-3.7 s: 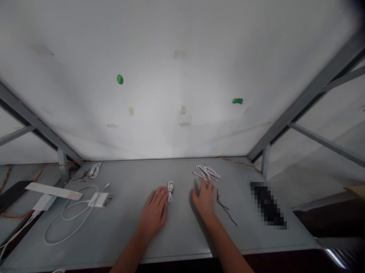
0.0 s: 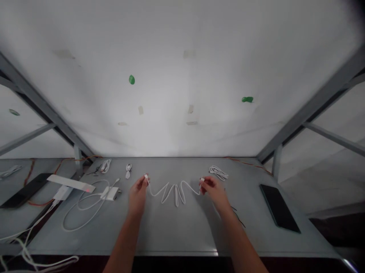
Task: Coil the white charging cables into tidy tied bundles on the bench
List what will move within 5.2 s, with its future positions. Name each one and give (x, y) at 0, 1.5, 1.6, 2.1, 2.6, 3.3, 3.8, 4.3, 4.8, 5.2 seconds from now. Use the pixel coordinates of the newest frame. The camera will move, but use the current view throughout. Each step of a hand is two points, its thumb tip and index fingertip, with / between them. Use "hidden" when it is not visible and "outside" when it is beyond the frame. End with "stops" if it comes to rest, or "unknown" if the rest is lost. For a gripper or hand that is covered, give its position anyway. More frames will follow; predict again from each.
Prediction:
white charging cable: (175, 193) (184, 198) (180, 196) (172, 196) (177, 192) (181, 195) (182, 196) (180, 195) (177, 197) (175, 200)
black twist tie: (240, 219) (240, 219) (240, 219) (225, 199) (221, 187) (177, 196) (178, 196) (179, 196) (180, 197) (179, 203)
left hand: (148, 178)/(148, 175) (178, 192)/(180, 202) (174, 193)/(175, 205) (166, 193)/(168, 202) (172, 190)/(176, 197) (174, 193)/(178, 194) (176, 200)/(181, 198) (173, 204)/(181, 200) (180, 194)/(182, 194) (174, 199)/(182, 209)
right hand: (198, 181)/(200, 182) (193, 187)/(192, 193) (205, 192)/(205, 193) (229, 202)/(230, 204) (218, 189)/(219, 192) (184, 207)/(180, 208) (186, 207)/(176, 204) (183, 199)/(179, 199) (183, 200)/(178, 201) (182, 197)/(179, 202)

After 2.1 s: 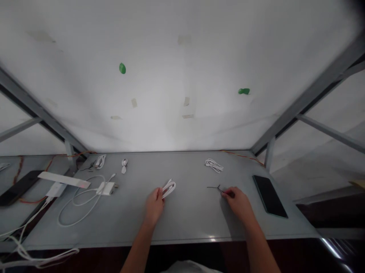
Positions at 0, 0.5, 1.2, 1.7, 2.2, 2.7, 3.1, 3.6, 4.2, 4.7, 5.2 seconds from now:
white charging cable: (168, 189) (174, 185) (177, 188) (178, 189) (177, 188) (173, 190) (171, 193) (175, 178) (176, 174) stops
black twist tie: (220, 190) (216, 179) (173, 189) (174, 189) (175, 189) (176, 189) (175, 195) (177, 179) (180, 173) stops
left hand: (162, 187)/(165, 195) (168, 183)/(172, 190) (171, 186)/(174, 187) (173, 192)/(178, 191) (170, 196)/(177, 192) (176, 187)/(178, 186) (171, 192)/(178, 201) (177, 178)/(178, 173) (162, 187)/(162, 178) stops
right hand: (223, 192)/(224, 195) (213, 181)/(214, 183) (180, 199)/(176, 200) (182, 199)/(173, 196) (179, 192)/(175, 191) (179, 193)/(174, 194) (178, 190)/(175, 195) (179, 178)/(178, 182) (191, 185)/(190, 174) stops

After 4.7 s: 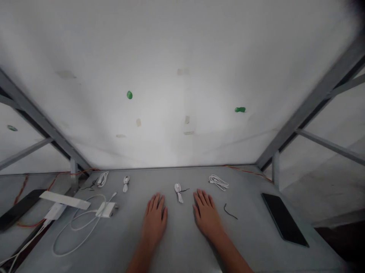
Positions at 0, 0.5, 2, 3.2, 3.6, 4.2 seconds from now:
white charging cable: (219, 182) (219, 182) (219, 182) (181, 196) (175, 200) (175, 200)
left hand: (164, 208)/(164, 196) (164, 208)/(164, 197) (173, 208)/(177, 198) (177, 200)/(180, 199) (173, 193)/(175, 196) (144, 194)/(145, 197)
right hand: (196, 206)/(194, 193) (196, 206)/(194, 193) (205, 199)/(201, 191) (181, 200)/(183, 201) (188, 198)/(188, 203) (207, 192)/(211, 195)

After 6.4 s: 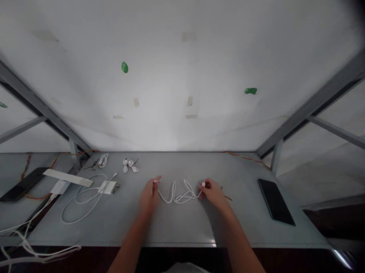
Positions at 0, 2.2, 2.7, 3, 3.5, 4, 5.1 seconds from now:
white charging cable: (180, 193) (181, 189) (180, 184) (182, 186) (179, 190) (180, 193) (176, 198)
black twist tie: (226, 196) hidden (202, 187) (182, 186) (178, 188) hidden (177, 197)
left hand: (157, 182)/(160, 178) (173, 181)/(179, 190) (175, 182)/(177, 180) (179, 183)/(176, 181) (179, 187)/(179, 195) (178, 193)/(183, 196) (178, 192)/(179, 194)
right hand: (201, 186)/(202, 188) (209, 191)/(210, 187) (205, 191)/(203, 193) (185, 191)/(182, 194) (188, 195)/(181, 194) (186, 198)/(177, 196) (183, 198)/(177, 200)

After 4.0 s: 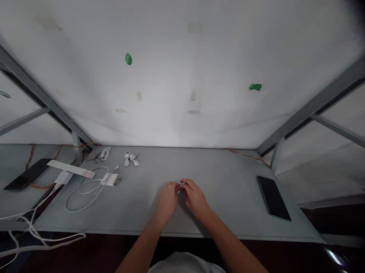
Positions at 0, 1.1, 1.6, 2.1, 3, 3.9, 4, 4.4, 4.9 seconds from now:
white charging cable: (180, 187) (177, 191) (179, 183) (179, 182) (178, 176) stops
black twist tie: hidden (178, 191) (180, 185) (179, 181) (180, 178) stops
left hand: (179, 187)/(183, 190) (179, 185)/(179, 188) (181, 187)/(180, 182) (179, 180)/(182, 185) (163, 182)/(164, 174) stops
right hand: (187, 191)/(177, 189) (184, 191)/(177, 192) (181, 185)/(185, 181) (183, 181)/(186, 177) (189, 186)/(189, 175) stops

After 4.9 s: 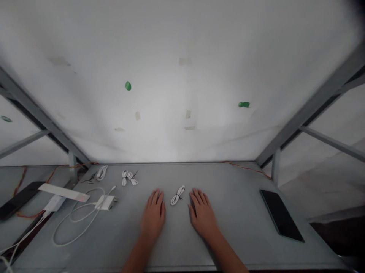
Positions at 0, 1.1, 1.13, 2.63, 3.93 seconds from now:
white charging cable: (132, 178) (132, 178) (132, 178) (175, 202) (171, 201)
white charging cable: (179, 195) hidden hidden (129, 172) (129, 172)
black twist tie: (135, 174) (135, 174) (135, 174) (179, 200) (175, 204)
right hand: (191, 205)/(188, 193) (191, 205)/(189, 193) (191, 205)/(189, 193) (182, 198)/(180, 198) (179, 204)/(177, 212)

